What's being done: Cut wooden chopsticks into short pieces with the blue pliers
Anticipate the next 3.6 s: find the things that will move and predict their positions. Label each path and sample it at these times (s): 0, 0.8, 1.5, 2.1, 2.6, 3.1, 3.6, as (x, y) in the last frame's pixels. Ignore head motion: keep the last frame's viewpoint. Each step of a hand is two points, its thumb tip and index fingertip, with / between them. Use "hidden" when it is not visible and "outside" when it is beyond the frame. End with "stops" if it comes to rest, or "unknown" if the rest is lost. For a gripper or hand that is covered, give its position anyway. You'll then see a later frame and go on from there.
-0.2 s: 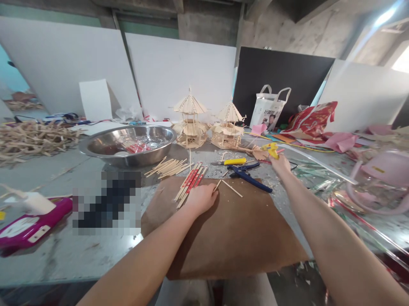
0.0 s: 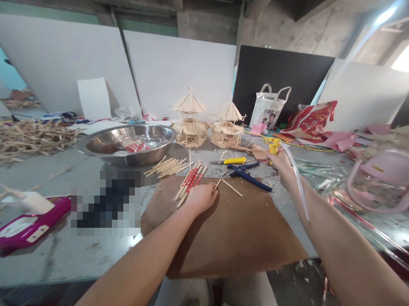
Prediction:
yellow hot glue gun: (268, 152) (246, 169) (242, 176) (242, 176) (242, 176) (244, 172) (243, 175)
left hand: (218, 191)/(214, 190) (211, 191)/(211, 193) (209, 194)/(205, 197) (212, 195)/(204, 196) (210, 195)/(203, 197) (207, 193)/(201, 195) (207, 192)/(201, 195)

